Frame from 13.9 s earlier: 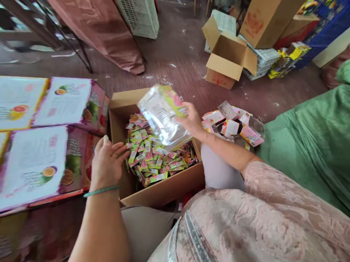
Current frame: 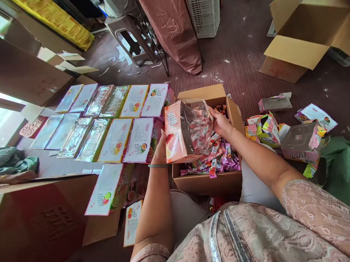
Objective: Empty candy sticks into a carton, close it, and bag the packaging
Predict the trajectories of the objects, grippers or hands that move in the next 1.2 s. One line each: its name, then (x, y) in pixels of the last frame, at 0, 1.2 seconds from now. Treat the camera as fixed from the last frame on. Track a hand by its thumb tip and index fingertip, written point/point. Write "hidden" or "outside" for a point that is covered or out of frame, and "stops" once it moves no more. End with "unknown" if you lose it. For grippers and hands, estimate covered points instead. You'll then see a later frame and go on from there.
orange-red candy box with clear tray: (188, 131) (128, 128)
left hand: (168, 129)/(178, 130) (126, 139)/(130, 132)
right hand: (206, 105)/(207, 110) (205, 155)/(196, 144)

